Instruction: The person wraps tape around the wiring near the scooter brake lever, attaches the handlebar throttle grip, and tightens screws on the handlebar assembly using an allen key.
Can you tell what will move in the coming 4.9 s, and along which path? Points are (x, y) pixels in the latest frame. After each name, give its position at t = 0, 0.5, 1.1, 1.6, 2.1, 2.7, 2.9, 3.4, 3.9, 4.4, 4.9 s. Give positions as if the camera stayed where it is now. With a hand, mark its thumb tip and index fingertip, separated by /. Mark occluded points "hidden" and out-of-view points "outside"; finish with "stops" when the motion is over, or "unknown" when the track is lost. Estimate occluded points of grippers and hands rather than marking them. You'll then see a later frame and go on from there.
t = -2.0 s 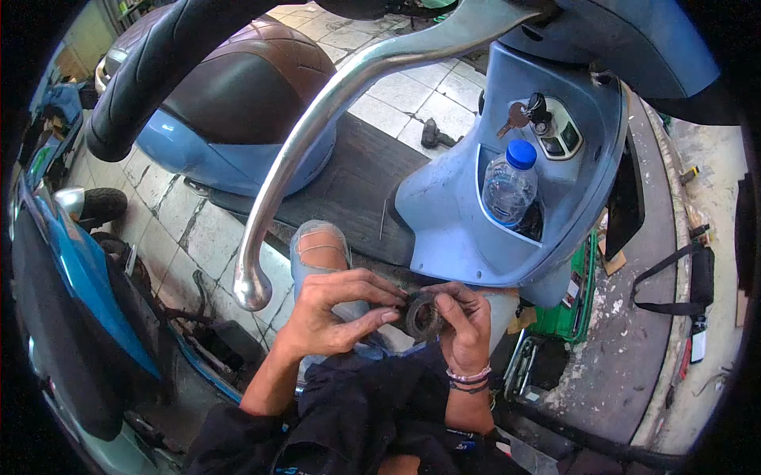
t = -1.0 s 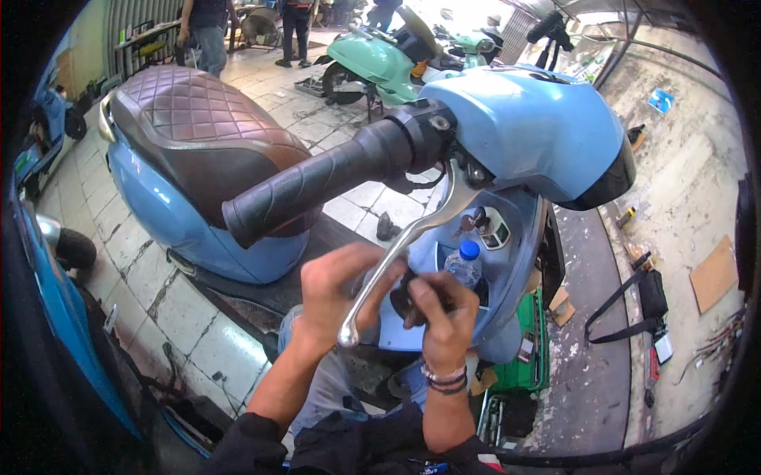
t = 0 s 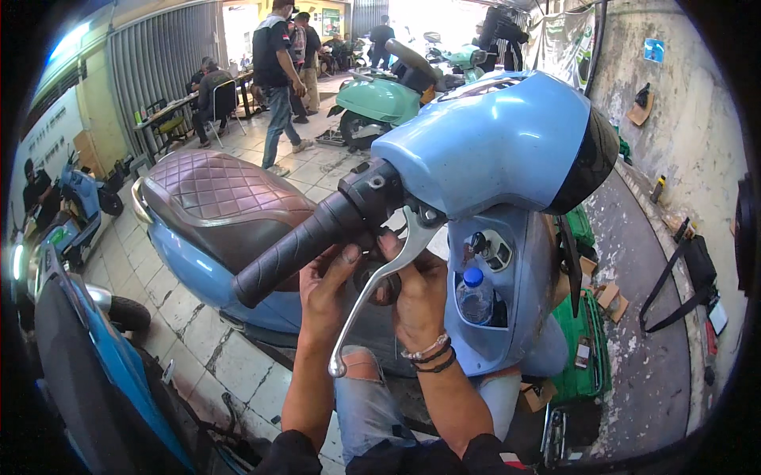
black electrical tape roll: (380, 285) (384, 287) (396, 286) (400, 286) (410, 284) (397, 283) stops
left hand: (349, 250)/(344, 231) (352, 250)/(354, 232) (364, 251)/(372, 219) (359, 242)/(373, 216) (373, 235)/(380, 230) (356, 246)/(364, 231) (368, 245)/(366, 228) (361, 241)/(356, 232) (362, 244)/(356, 229) (367, 242)/(352, 225) (368, 240)/(355, 227)
right hand: (390, 237)/(380, 242) (385, 238)/(380, 241) (391, 234)/(384, 241) (392, 231)/(385, 239) (419, 245)/(406, 245) (405, 243)/(396, 251) (407, 241)/(398, 251) (400, 243)/(394, 248) (410, 236)/(383, 244) (411, 231)/(389, 241) (405, 233)/(387, 245)

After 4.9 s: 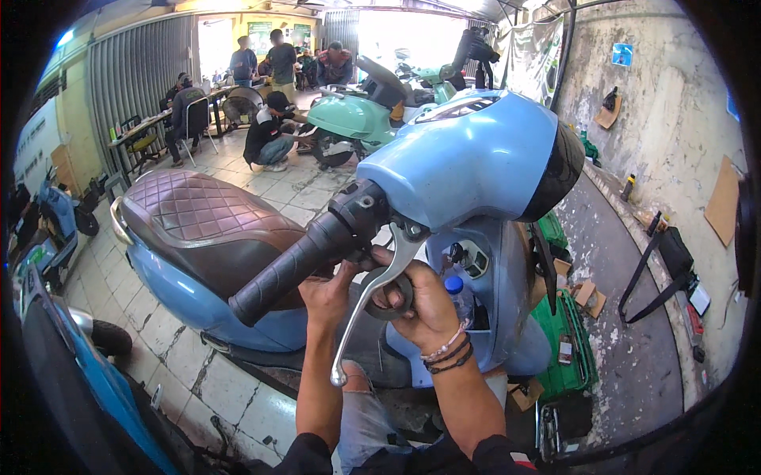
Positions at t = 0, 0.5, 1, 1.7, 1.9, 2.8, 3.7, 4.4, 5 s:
black electrical tape roll: (386, 293) (387, 292) (392, 279) (373, 294) (369, 296) (369, 298) (371, 281) stops
left hand: (352, 256)/(338, 245) (351, 249)/(345, 239) (349, 249)/(336, 240) (337, 255)/(327, 244) (337, 260)/(325, 246) (343, 268)/(333, 249) (339, 267)/(328, 250) (328, 264)/(330, 251) (317, 260)/(302, 250)
right hand: (388, 248)/(372, 260) (403, 253)/(380, 258) (425, 274)/(414, 245) (404, 285)/(396, 266) (396, 292)/(390, 273) (389, 294)/(388, 269) (402, 271)/(388, 241) (407, 267)/(395, 245) (409, 266)/(397, 246)

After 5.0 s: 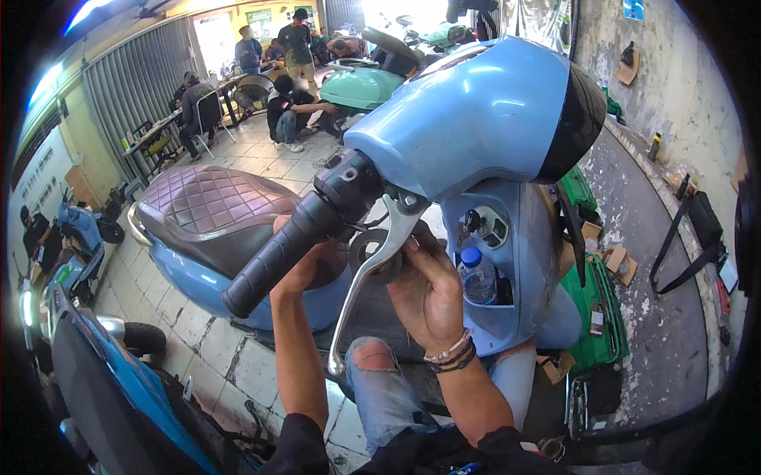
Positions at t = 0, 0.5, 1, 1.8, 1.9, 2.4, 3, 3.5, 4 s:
black electrical tape roll: (377, 256) (388, 247) (382, 255) (377, 262) (379, 262) (374, 268) (369, 269) (367, 273) (369, 282)
thin black cable: (371, 223) (369, 223) (369, 225) (368, 227) (369, 227) (368, 228) (365, 229) (359, 229) (356, 232)
left hand: (329, 238)/(314, 230) (330, 227)/(315, 212) (315, 219)/(311, 216) (306, 231)/(315, 209) (306, 235)/(316, 211) (340, 246)/(318, 220) (325, 251)/(336, 218) (310, 248)/(351, 208) (307, 245)/(311, 244)
right hand: (416, 240)/(402, 219) (426, 230)/(409, 208) (421, 233)/(402, 212) (412, 233)/(391, 221) (412, 233)/(391, 220) (406, 236)/(386, 220) (401, 245)/(381, 223) (398, 244)/(380, 224) (391, 258)/(378, 240)

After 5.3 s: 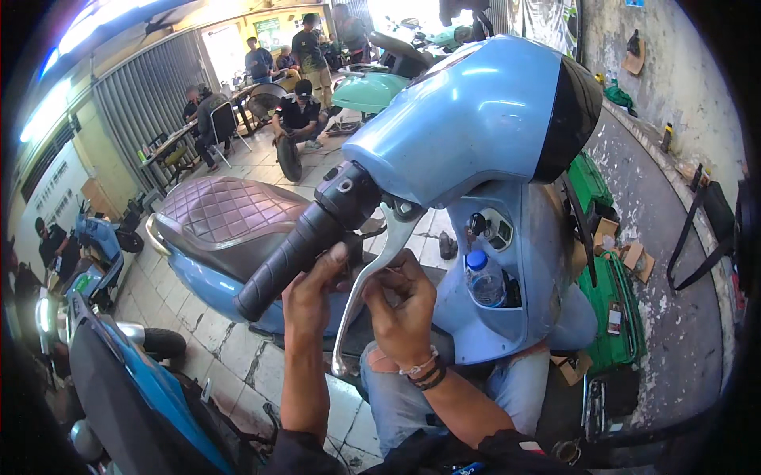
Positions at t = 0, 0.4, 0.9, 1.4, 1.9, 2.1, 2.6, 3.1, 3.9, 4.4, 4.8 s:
left hand: (338, 253)/(338, 240) (347, 250)/(339, 236) (342, 258)/(328, 236) (337, 262)/(323, 239) (335, 262)/(325, 237) (336, 260)/(326, 240) (338, 254)/(320, 238) (354, 257)/(342, 248) (344, 243)/(342, 228) (343, 242)/(334, 227) (342, 246)/(331, 226)
right hand: (363, 279)/(370, 269) (352, 274)/(360, 251) (352, 277)/(355, 258) (348, 279)/(353, 261) (354, 288)/(360, 279) (348, 273)/(354, 256) (345, 255)/(357, 225) (356, 249)/(366, 221) (402, 221)/(399, 203) (384, 238)/(375, 223) (378, 230)/(371, 222)

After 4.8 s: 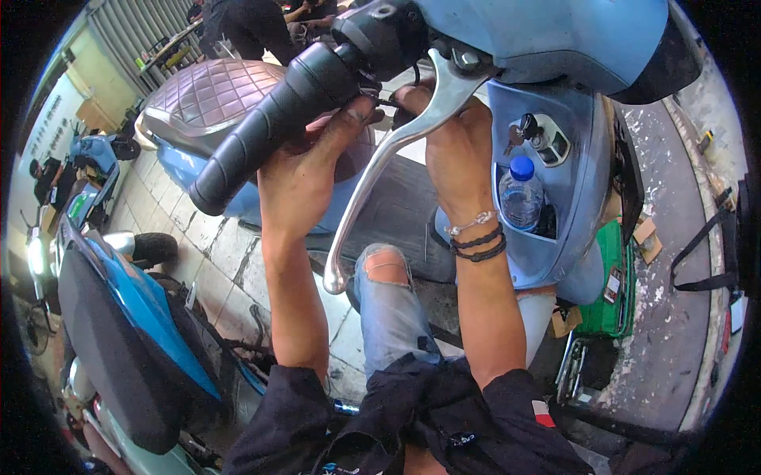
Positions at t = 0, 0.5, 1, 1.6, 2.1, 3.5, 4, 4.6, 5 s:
black electrical tape roll: hidden hidden hidden (397, 97) (409, 97) (393, 100) (390, 98) (392, 97) (383, 106)
black rubber throttle grip: (271, 123) (271, 125) (270, 126) (271, 126) (272, 128) (262, 144) stops
left hand: (358, 114)/(347, 91) (355, 108)/(349, 97) (368, 106)/(339, 88) (367, 100)/(349, 84) (370, 108)/(357, 99) (354, 124)/(341, 100) (351, 121)/(343, 106) (343, 129)/(324, 92) (337, 136)/(314, 102)
right hand: (407, 105)/(399, 95) (386, 98)/(384, 82) (405, 89)/(398, 75) (436, 93)/(416, 66) (447, 84)/(432, 66) (438, 87)/(453, 59) (460, 116)/(442, 86) (481, 140)/(442, 106) (477, 130)/(437, 106)

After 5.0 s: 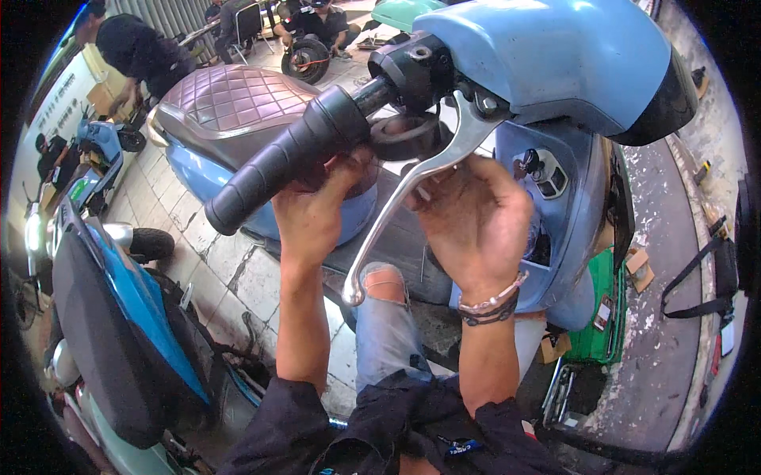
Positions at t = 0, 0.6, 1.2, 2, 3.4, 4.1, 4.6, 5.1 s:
black electrical tape roll: (404, 135) (384, 155) (376, 176) (387, 207) (390, 255) (400, 249) (406, 244) (403, 244)
thin black cable: hidden (430, 119) (414, 130) stops
left hand: (358, 157)/(338, 123) (349, 167)/(336, 144) (338, 160)/(335, 116) (335, 156)/(333, 117) (370, 157)/(356, 131) (374, 201)/(360, 194) (381, 216)/(369, 189) (377, 210)/(372, 198)
right hand: (486, 164)/(453, 140) (470, 162)/(417, 136) (451, 176)/(413, 151) (378, 233)/(376, 201) (358, 238)/(362, 234) (373, 232)/(375, 229) (383, 233)/(387, 232) (379, 226)/(383, 222)

